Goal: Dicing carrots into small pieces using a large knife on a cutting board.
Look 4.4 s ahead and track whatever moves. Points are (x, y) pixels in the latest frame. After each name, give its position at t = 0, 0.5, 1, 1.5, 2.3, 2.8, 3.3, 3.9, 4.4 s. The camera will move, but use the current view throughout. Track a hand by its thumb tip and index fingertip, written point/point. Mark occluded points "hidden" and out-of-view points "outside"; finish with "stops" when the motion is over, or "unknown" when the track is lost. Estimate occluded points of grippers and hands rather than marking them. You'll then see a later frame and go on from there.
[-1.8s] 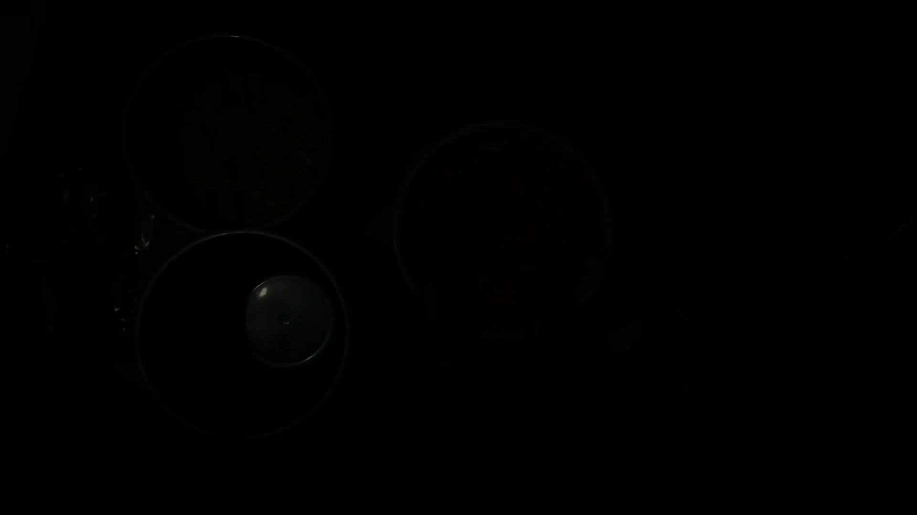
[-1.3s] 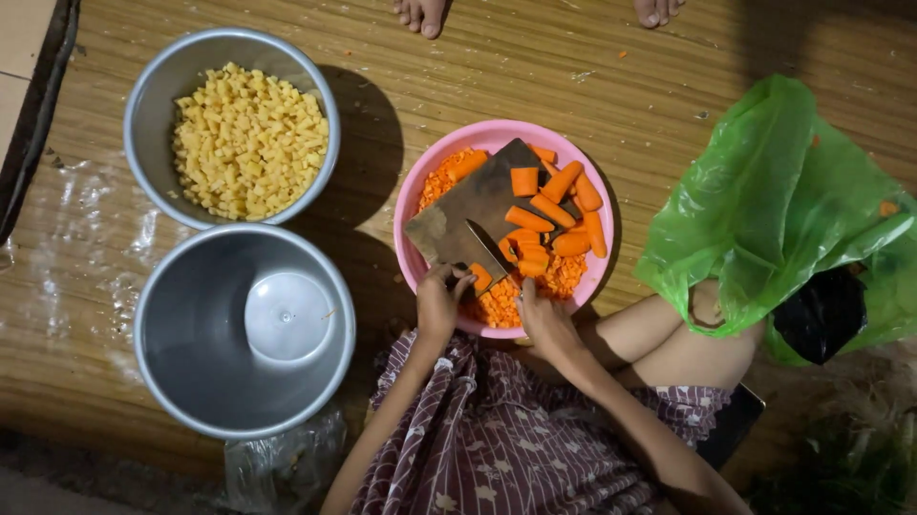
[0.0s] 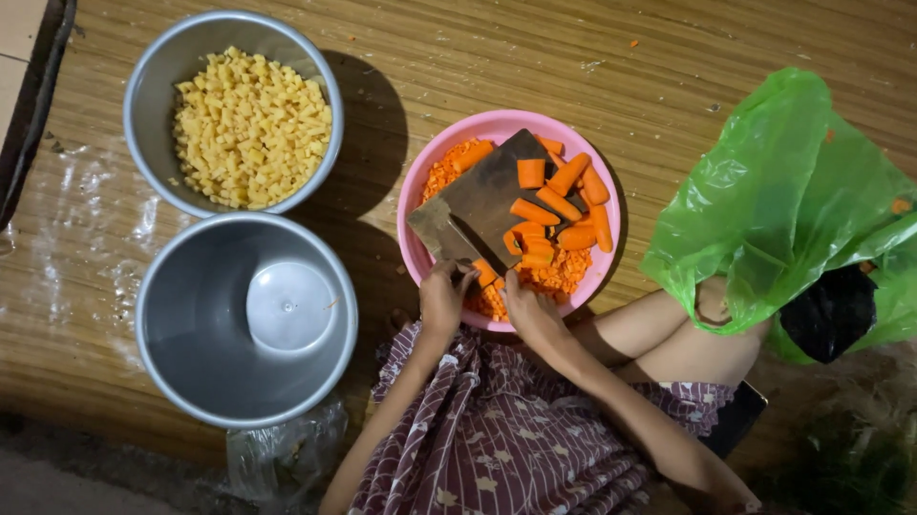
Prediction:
kitchen knife: (483, 249) (478, 248) (496, 208) (482, 217) (498, 238) (493, 244) (500, 248) (486, 237) (479, 240)
left hand: (483, 270)/(470, 273) (480, 265)/(465, 270) (477, 268)/(465, 270) (484, 286)/(473, 257) (496, 289)/(471, 250) (490, 278)/(475, 261) stops
right hand: (498, 297)/(510, 280) (492, 297)/(499, 285) (496, 249)/(514, 241) (492, 247)/(502, 239) (509, 284)/(519, 262) (504, 291)/(513, 275) (500, 296)/(510, 280) (505, 290)/(505, 269) (505, 285)/(508, 273)

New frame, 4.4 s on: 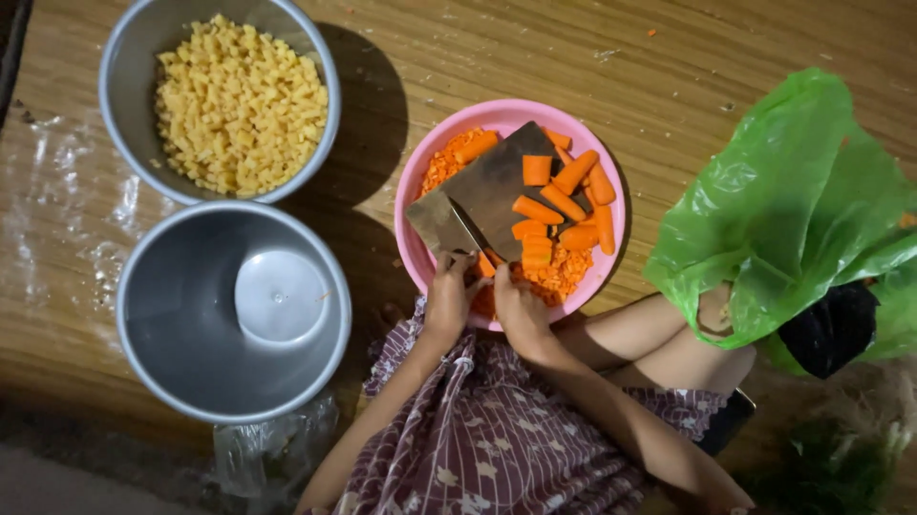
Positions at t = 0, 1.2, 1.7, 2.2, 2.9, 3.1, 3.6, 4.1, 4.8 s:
right hand: (504, 287)/(507, 274) (496, 296)/(500, 289) (493, 283)/(501, 273) (499, 291)/(512, 270) (494, 297)/(497, 273) (487, 292)/(491, 271) (489, 298)/(494, 273) (491, 301)/(493, 261) (490, 286)/(487, 276)

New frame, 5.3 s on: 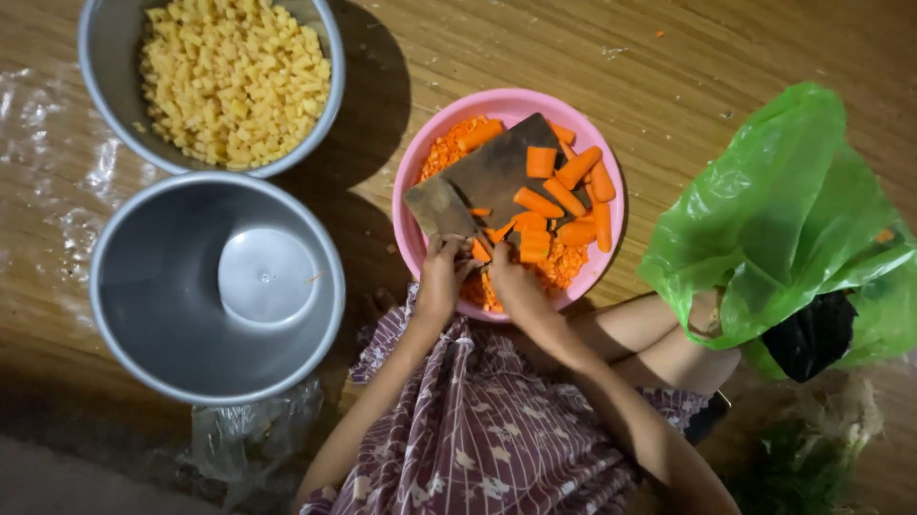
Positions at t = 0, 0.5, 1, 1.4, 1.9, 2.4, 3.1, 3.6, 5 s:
kitchen knife: (479, 225) (481, 231) (477, 237) (474, 239) (472, 238) (471, 227) (471, 241) (468, 235) (574, 243)
left hand: (486, 263)/(472, 249) (475, 261)/(464, 247) (475, 258)/(467, 249) (475, 257)/(467, 253) (468, 256)/(464, 256) (468, 253)/(467, 250) (472, 257)/(468, 254) (466, 259)/(464, 257) (487, 230)/(488, 228)
right hand: (486, 274)/(494, 252) (493, 286)/(505, 265) (485, 289)/(498, 268) (478, 306)/(493, 277) (483, 307)/(491, 270) (484, 272)/(498, 265) (473, 314)/(491, 280) (479, 297)/(486, 272) (563, 289)/(582, 271)

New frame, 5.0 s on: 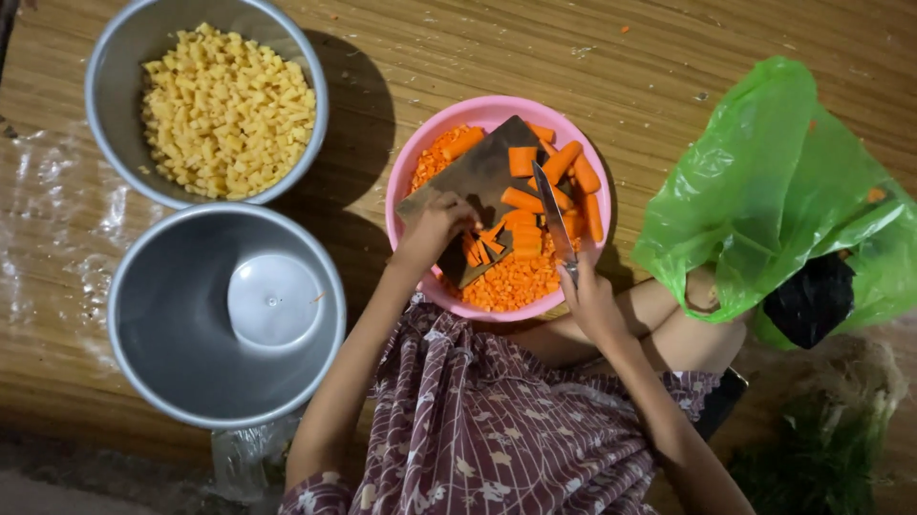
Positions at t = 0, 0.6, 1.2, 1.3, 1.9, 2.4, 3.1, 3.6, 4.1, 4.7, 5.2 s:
kitchen knife: (557, 229) (559, 233) (535, 253) (532, 252) (506, 235) (496, 238) (502, 233) (501, 235) (493, 236) stops
left hand: (473, 227)/(474, 225) (502, 233)/(499, 218) (477, 270)/(484, 249) (478, 269)/(486, 244) (480, 260)/(476, 235) (482, 261)/(477, 232) (451, 256)/(448, 242) (453, 242)/(453, 236) (483, 266)/(459, 213) (485, 262)/(466, 216) (484, 261)/(468, 230)
right hand: (552, 274)/(568, 255) (556, 281)/(569, 266) (540, 295)/(550, 280) (536, 295)/(547, 279) (511, 285)/(522, 267) (503, 292)/(512, 275) (505, 286)/(515, 270) (503, 287)/(514, 268) (498, 286)/(507, 268) stops

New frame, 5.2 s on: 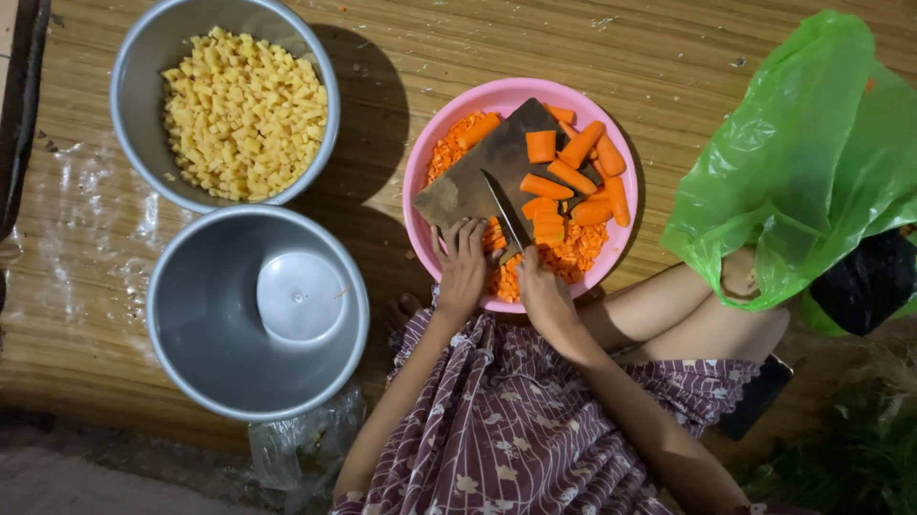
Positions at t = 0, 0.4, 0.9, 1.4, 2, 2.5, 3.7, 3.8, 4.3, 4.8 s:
kitchen knife: (512, 222) (516, 221) (507, 230) (501, 226) (501, 217) (495, 215) (502, 214) (498, 215) (494, 226) (487, 217)
left hand: (502, 255)/(484, 224) (501, 254)/(486, 234) stops
right hand: (511, 277)/(522, 259) (517, 276)/(530, 260) (510, 286)/(518, 266) (518, 294)/(517, 267) (519, 286)/(515, 258) (515, 274)/(512, 265) (532, 267)/(527, 247) (529, 281)/(523, 255) (519, 273)/(522, 261) (508, 263)/(510, 243)

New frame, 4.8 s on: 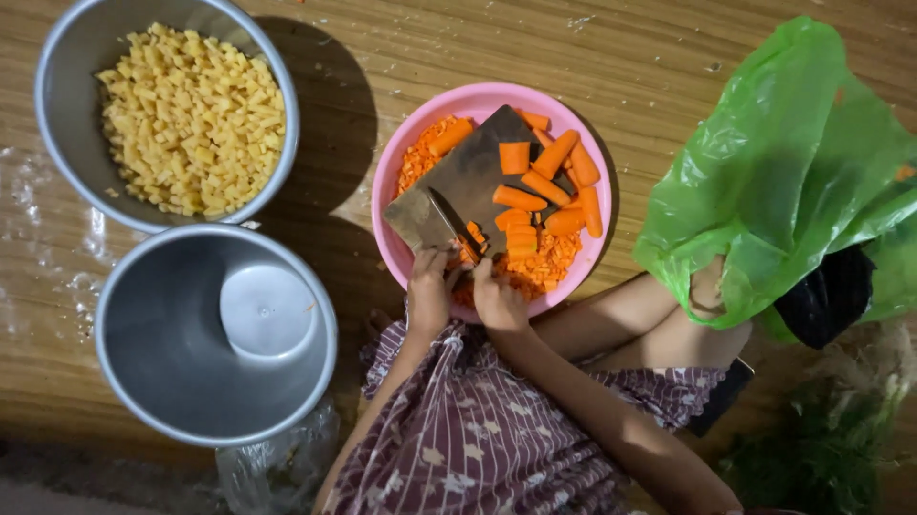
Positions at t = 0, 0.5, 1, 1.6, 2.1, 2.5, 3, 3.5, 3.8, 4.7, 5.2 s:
kitchen knife: (461, 235) (466, 239) (462, 247) (453, 235) (458, 252) (455, 249) (462, 243) (448, 249) (447, 252) (449, 243) (441, 257)
left hand: (471, 270)/(458, 258) (459, 270)/(457, 254) (459, 268)/(456, 259) (456, 266)/(452, 261) (462, 271)/(454, 270) (452, 271)/(451, 271) (459, 272)/(450, 263) (452, 273)/(443, 265) (448, 273)/(446, 271) (449, 280)/(436, 272) (444, 281)/(441, 279)
right hand: (484, 282)/(486, 261) (477, 292)/(490, 275) (473, 302)/(482, 286) (474, 284)/(475, 273) (476, 305)/(486, 288) (484, 302)/(485, 283) (471, 300)/(485, 278) (467, 307)/(478, 282) (471, 307)/(474, 284) (463, 315)/(477, 276) (459, 312)/(469, 287)

